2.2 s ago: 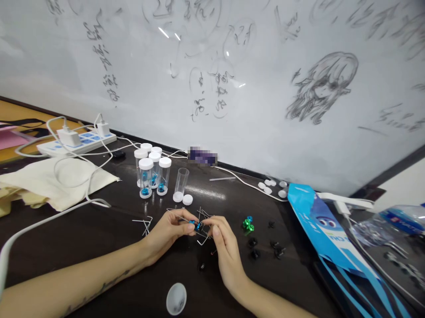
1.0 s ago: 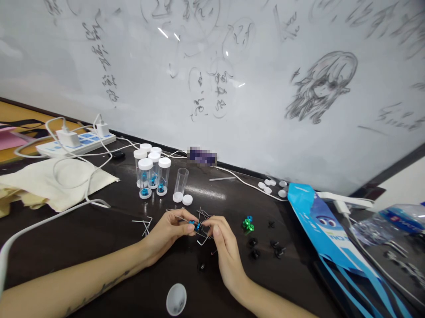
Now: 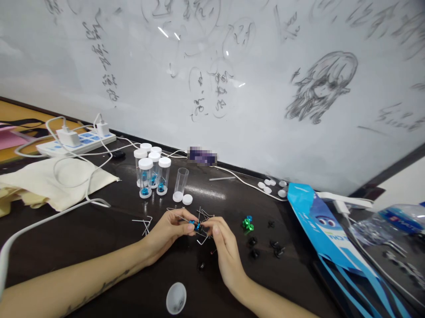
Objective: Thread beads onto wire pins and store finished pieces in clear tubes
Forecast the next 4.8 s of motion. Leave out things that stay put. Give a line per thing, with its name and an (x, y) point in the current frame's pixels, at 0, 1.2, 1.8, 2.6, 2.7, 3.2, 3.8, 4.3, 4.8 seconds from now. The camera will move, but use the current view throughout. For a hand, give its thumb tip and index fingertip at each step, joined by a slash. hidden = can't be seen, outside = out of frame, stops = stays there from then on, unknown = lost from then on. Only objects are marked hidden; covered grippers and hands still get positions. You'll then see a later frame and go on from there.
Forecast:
right hand: (216, 225)/(202, 227) (212, 226)/(200, 228) (203, 235)/(198, 226) (209, 232)/(202, 226) (209, 232)/(201, 227) (209, 230)/(200, 224) stops

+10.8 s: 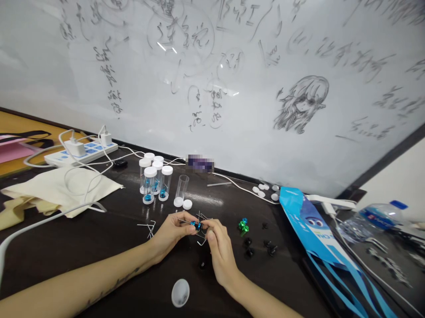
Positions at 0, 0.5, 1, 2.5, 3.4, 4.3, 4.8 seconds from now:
right hand: (210, 231)/(201, 227) (211, 230)/(201, 227) (210, 231)/(202, 227) (203, 232)/(201, 231) (233, 217)/(222, 220) (221, 221)/(215, 226) (237, 201)/(228, 207)

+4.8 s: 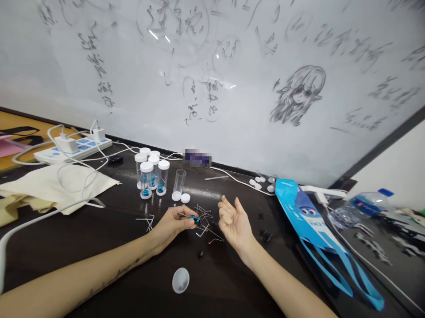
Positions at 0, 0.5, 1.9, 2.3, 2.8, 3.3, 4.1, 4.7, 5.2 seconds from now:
wire pin with blue beads: (196, 220) (196, 221) (199, 226) stops
left hand: (197, 222)/(197, 216) (198, 223)/(197, 219) (200, 232)/(198, 223) (199, 231)/(199, 222) (200, 233)/(198, 223) stops
right hand: (234, 193)/(225, 199) (235, 195)/(225, 199) (206, 228)/(204, 226) (213, 223)/(203, 226) (202, 231)/(202, 229) (203, 229)/(202, 230) (203, 229)/(202, 230) (202, 229)/(202, 231) (202, 231)/(202, 240)

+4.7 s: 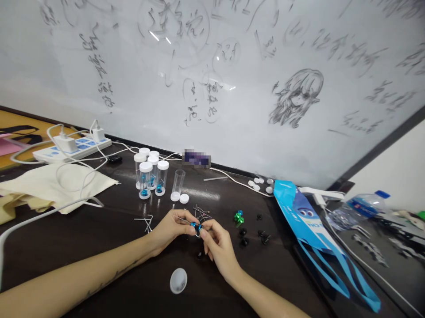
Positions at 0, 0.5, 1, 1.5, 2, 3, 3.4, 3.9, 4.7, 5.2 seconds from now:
wire pin with blue beads: (197, 227) (197, 229) (199, 225) (194, 210) (210, 189) (195, 181) hidden hidden (179, 203) (174, 194)
left hand: (198, 233)/(197, 224) (199, 235)/(198, 226) (200, 221)/(203, 223) (199, 202)/(208, 208) (182, 180)/(176, 164) (190, 187)/(196, 175) (183, 187)/(200, 180) (193, 191)/(197, 177) (186, 174)/(185, 161) (182, 170)/(178, 156)
right hand: (200, 230)/(200, 232) (200, 231)/(201, 240) (206, 229)/(204, 242) (213, 195)/(208, 197) (226, 170)/(221, 173) (220, 182)/(208, 177) (209, 192)/(198, 188) (207, 190)/(194, 181) (239, 194)/(239, 192) (258, 195)/(259, 192)

